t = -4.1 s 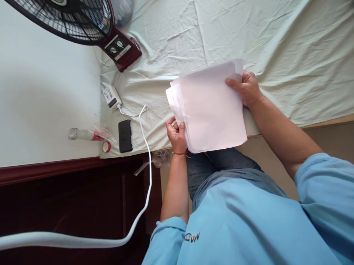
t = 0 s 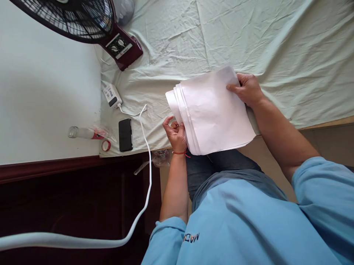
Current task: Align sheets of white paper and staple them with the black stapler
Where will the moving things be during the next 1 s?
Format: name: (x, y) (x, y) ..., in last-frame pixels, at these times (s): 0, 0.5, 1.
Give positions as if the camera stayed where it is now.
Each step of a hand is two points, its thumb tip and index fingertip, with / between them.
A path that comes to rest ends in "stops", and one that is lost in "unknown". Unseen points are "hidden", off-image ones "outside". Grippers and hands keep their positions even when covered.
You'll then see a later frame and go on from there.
left hand: (184, 121)/(174, 118) (188, 122)/(186, 126) (185, 123)/(181, 128)

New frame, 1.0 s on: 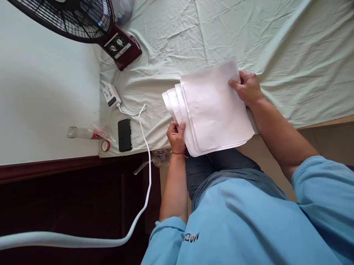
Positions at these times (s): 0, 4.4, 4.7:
stack of white paper sheets: (211, 110) (210, 112) (204, 109)
left hand: (184, 122)/(180, 128) (194, 124)/(192, 123) (189, 121)/(187, 121)

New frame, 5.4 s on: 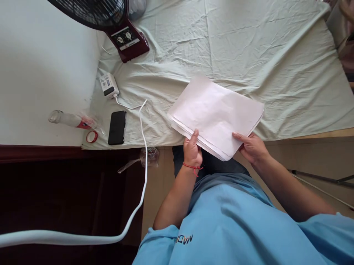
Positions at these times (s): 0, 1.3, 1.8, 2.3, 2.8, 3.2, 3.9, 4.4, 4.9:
stack of white paper sheets: (217, 118) (213, 105) (211, 101) (212, 106) (228, 117) (216, 129) (238, 143) (243, 145) (237, 142)
left hand: (198, 128)/(197, 126) (189, 124)/(185, 120) (182, 117)/(182, 116) (188, 120)/(183, 121) (183, 122)/(179, 119) (204, 133)/(200, 135) (211, 130)/(209, 133) (193, 115)/(191, 110) (193, 111)/(198, 103)
right hand: (231, 132)/(234, 127) (234, 113)/(239, 102) (234, 115)/(238, 107) unknown

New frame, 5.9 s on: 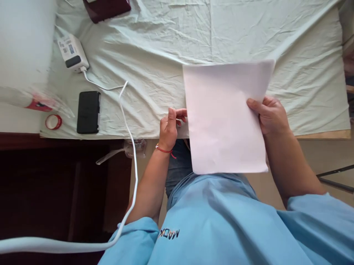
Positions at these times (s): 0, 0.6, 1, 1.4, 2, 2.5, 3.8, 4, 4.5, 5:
stack of white paper sheets: (227, 118) (205, 91) (207, 88) (206, 89) (205, 92) (206, 93) (210, 94) stops
left hand: (171, 108)/(187, 115) (183, 113)/(177, 122) (175, 112)/(167, 112) (169, 111)/(163, 109) (172, 111)/(175, 113) (173, 112)/(176, 113) (171, 112)/(173, 109) (171, 113)/(173, 109) (176, 113)/(176, 113) (176, 113)/(176, 113)
right hand: (245, 101)/(247, 97) (218, 77)/(222, 73) (221, 76)/(223, 72) (221, 76)/(224, 73) (221, 74)/(225, 73) (226, 74)/(228, 75) (233, 67)/(239, 66) (235, 67)/(236, 68) (233, 66)/(236, 66) (227, 72)/(230, 69)

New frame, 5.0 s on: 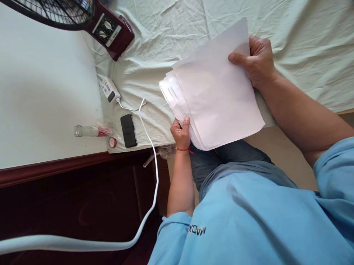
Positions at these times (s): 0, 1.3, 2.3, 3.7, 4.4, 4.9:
stack of white paper sheets: (215, 90) (215, 94) (213, 97) (210, 43) (209, 83) (222, 116)
left hand: (187, 117)/(188, 115) (195, 117)/(193, 118) (194, 115)/(193, 117) (173, 105)/(165, 102) (176, 115)/(167, 103) (189, 122)/(185, 118)
right hand: (228, 58)/(232, 51) (225, 62)/(229, 56) (229, 151)/(224, 148) (255, 87)/(257, 77) (249, 94)/(254, 90) unknown

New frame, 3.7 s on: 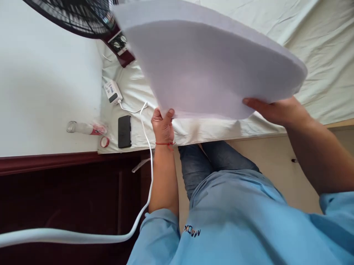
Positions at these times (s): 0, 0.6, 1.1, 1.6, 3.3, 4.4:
stack of white paper sheets: (210, 65) (208, 94) (217, 124) (227, 133) hidden (253, 145)
black stapler: hidden hidden (196, 96) (196, 96) (197, 97) (196, 105)
left hand: (174, 110)/(166, 107) (176, 119)/(168, 108) (187, 127)/(183, 124) (198, 135)/(197, 141) (191, 121)/(199, 106) (195, 133)/(188, 121)
right hand: (244, 102)/(246, 94) (240, 106)/(244, 104) unknown

